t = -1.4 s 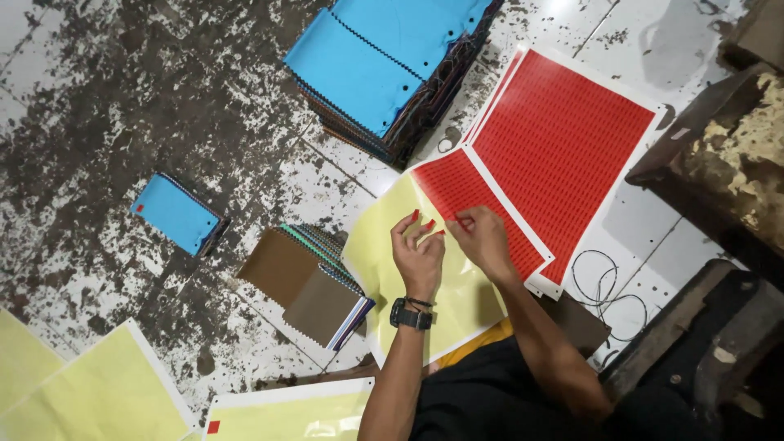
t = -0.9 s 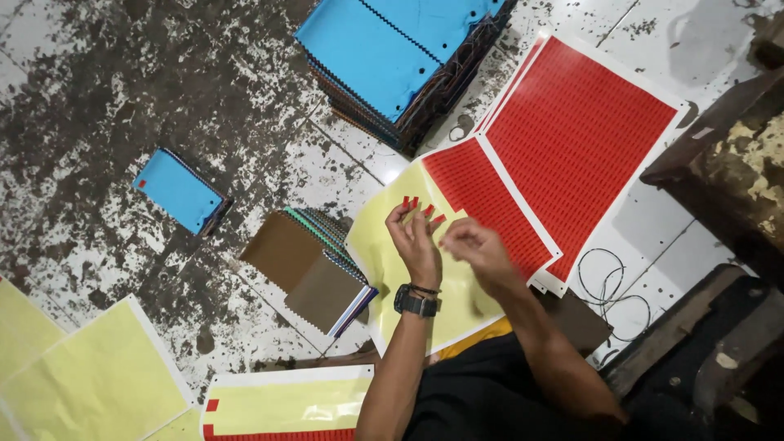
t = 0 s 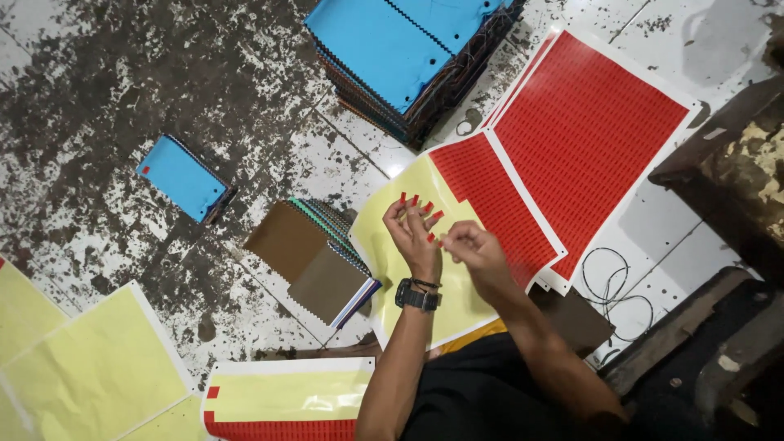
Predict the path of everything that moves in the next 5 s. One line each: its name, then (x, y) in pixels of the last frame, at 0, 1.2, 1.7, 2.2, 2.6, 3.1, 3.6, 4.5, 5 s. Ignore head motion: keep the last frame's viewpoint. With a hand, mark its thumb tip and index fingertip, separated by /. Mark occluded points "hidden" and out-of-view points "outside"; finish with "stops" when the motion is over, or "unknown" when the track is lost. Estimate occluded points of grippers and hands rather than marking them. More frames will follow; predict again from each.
fabric swatch book with brown and orange pages: (311, 262) (311, 262) (311, 262) (311, 262) (320, 264) (333, 257) (329, 262) (333, 258) (337, 254)
bunch of small red stickers: (424, 211) (416, 213) (380, 238) (274, 316) (281, 318) hidden hidden (277, 300) hidden
left hand: (411, 210)/(403, 202) (400, 208)/(394, 201) (361, 218)/(377, 213) (245, 290)/(270, 280) (252, 288)/(251, 280) (267, 265)/(260, 250) (259, 281)/(244, 254) (251, 280)/(235, 261) (261, 263)/(265, 249)
right hand: (443, 240)/(448, 240) (441, 248)/(444, 245) (415, 207)/(414, 197) (284, 280)/(279, 278) (257, 255)/(259, 252) (273, 246)/(275, 241) (262, 238)/(269, 236) (271, 250)/(273, 245) (279, 241)/(285, 234)

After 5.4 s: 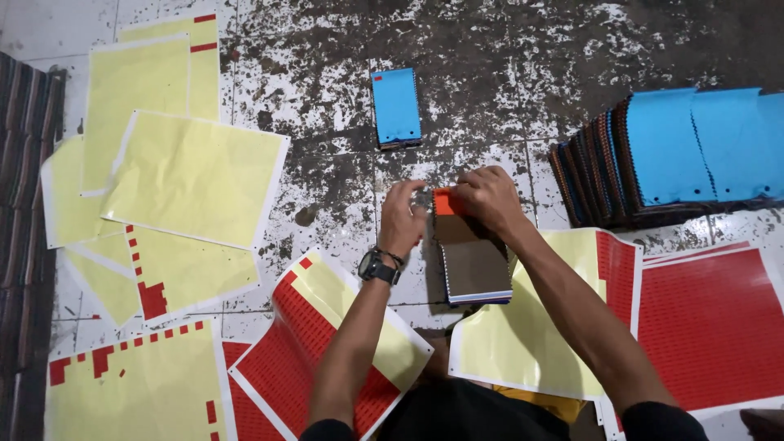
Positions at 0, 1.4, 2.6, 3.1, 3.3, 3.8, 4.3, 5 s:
bunch of small red stickers: hidden hidden (420, 243) (424, 236) (426, 234) (430, 227) (433, 225) hidden
left hand: (416, 211)/(428, 186) (424, 207)/(438, 199) (417, 209)/(427, 197) (430, 211)/(442, 200) (421, 212)/(438, 193) (445, 184)/(445, 182) (418, 187)/(416, 182) (430, 209)/(439, 202)
right hand: (453, 200)/(458, 191) (458, 195)/(456, 184) (449, 198)/(450, 199) (456, 198)/(454, 184) (451, 201)/(454, 192) (449, 221)/(445, 218) (443, 212)/(445, 215) (448, 202)/(451, 202)

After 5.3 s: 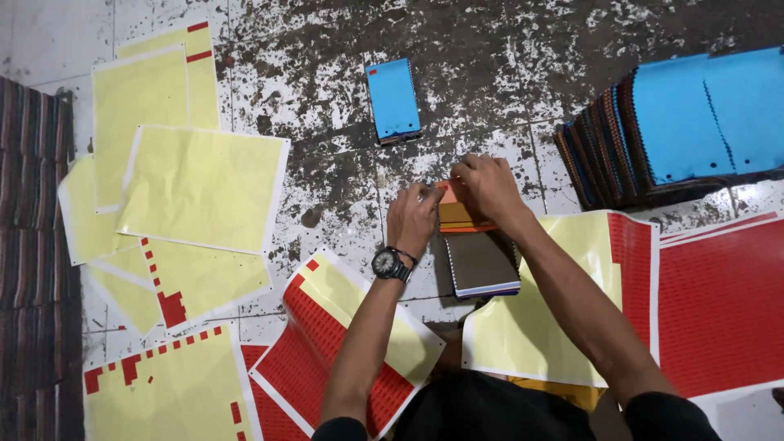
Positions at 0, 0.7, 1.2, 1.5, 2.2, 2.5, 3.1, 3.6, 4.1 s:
bunch of small red stickers: hidden (437, 222) (420, 227) (419, 228) (419, 232) (418, 233) hidden hidden hidden
left hand: (432, 204)/(442, 194) (435, 175)/(441, 174) (401, 183)/(404, 176) (415, 194)/(421, 188) (421, 204)/(432, 192) (413, 191)/(419, 180) (418, 170)/(420, 159) (411, 194)/(417, 189) (432, 201)/(439, 191)
right hand: (463, 185)/(456, 176) (447, 219)/(443, 217) (448, 192)/(448, 193) (450, 193)/(453, 195) (453, 192)/(458, 188) (464, 227)/(459, 216) (454, 212)/(451, 209) (447, 193)/(450, 192) (460, 185)/(457, 173)

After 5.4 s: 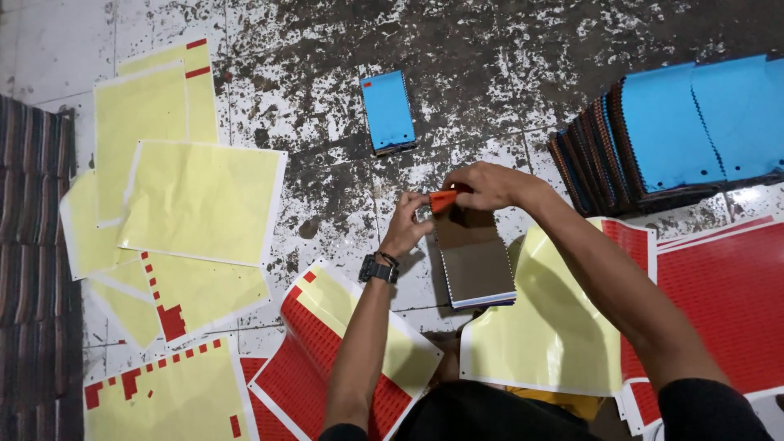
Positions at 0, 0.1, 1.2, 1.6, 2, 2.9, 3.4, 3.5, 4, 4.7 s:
half-peeled yellow sheet of red stickers: (559, 305) (559, 305) (559, 305) (559, 305) (565, 305) (575, 313) stops
left hand: (430, 229)/(437, 206) (434, 225)/(437, 204) (442, 217)/(441, 204) (458, 225)/(461, 222) (605, 291)/(615, 269) (610, 301)/(604, 284) (605, 288)/(602, 283) (601, 289)/(599, 281) (596, 291)/(583, 262) (595, 283)/(593, 249)
right hand: (460, 203)/(450, 194) (459, 206)/(449, 195) (456, 315)/(465, 286) (509, 291)/(522, 265) (600, 272)/(611, 272) (597, 297)/(610, 298) (594, 293)/(602, 293) (596, 292)/(600, 294) (600, 286)/(607, 288) (607, 296)/(611, 285)

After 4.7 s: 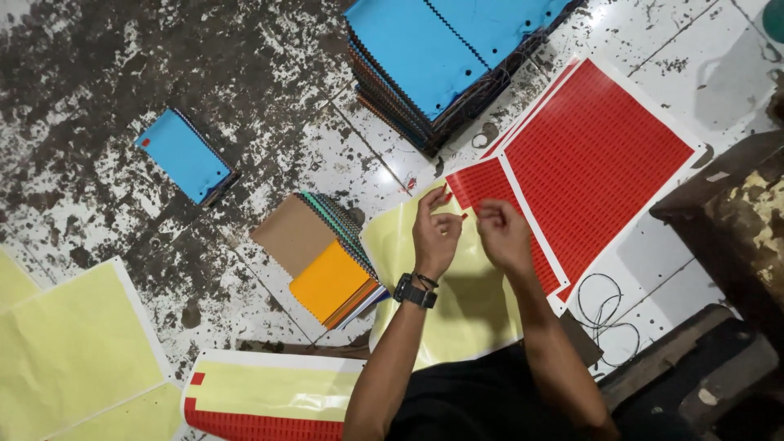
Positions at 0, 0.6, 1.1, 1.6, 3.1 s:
bunch of small red stickers: (454, 203) (442, 199) (430, 198) (431, 199) (334, 242)
left hand: (458, 220)/(440, 188) (458, 218)/(431, 188) (442, 215)/(418, 189) (422, 198)/(410, 185) (313, 216)/(332, 212)
right hand: (476, 223)/(477, 209) (462, 222)/(465, 211) (457, 210)/(467, 205) (432, 236)/(440, 220) (363, 212)/(361, 199)

